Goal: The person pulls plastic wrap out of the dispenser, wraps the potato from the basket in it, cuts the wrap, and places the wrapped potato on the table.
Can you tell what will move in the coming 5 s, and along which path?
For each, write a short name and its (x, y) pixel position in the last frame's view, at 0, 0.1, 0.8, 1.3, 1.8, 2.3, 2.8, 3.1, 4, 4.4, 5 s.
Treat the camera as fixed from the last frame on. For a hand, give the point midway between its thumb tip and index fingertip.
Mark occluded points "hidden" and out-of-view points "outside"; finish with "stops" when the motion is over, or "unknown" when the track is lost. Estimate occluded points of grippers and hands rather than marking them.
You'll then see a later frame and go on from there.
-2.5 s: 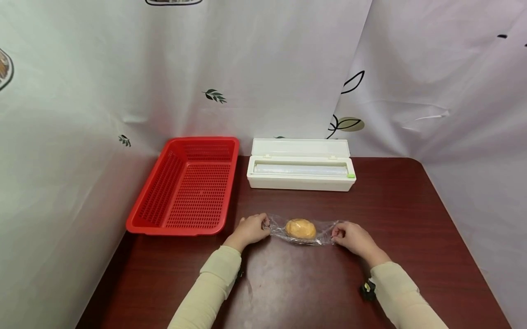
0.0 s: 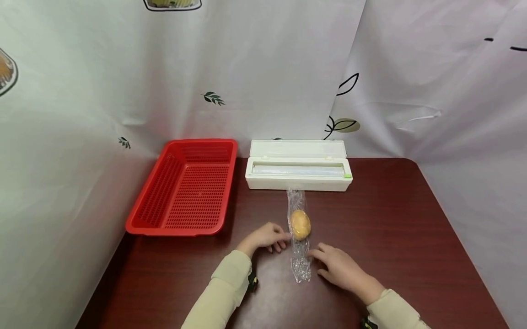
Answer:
left hand: (286, 243) (289, 255) (288, 249) (289, 229) (289, 223) (286, 216) (274, 204) (265, 210) (262, 229) (272, 225) unknown
right hand: (308, 268) (307, 267) (300, 265) (300, 264) (301, 230) (304, 220) (304, 223) (298, 229) stops

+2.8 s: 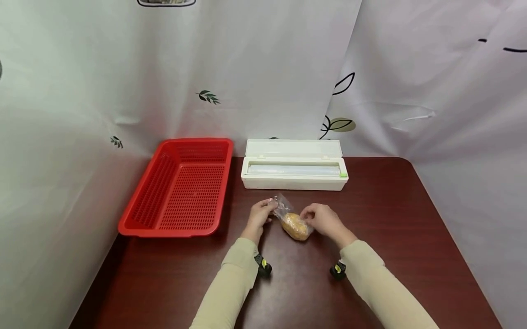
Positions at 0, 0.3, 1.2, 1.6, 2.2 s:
left hand: (270, 204) (261, 210) (258, 229) (268, 225) unknown

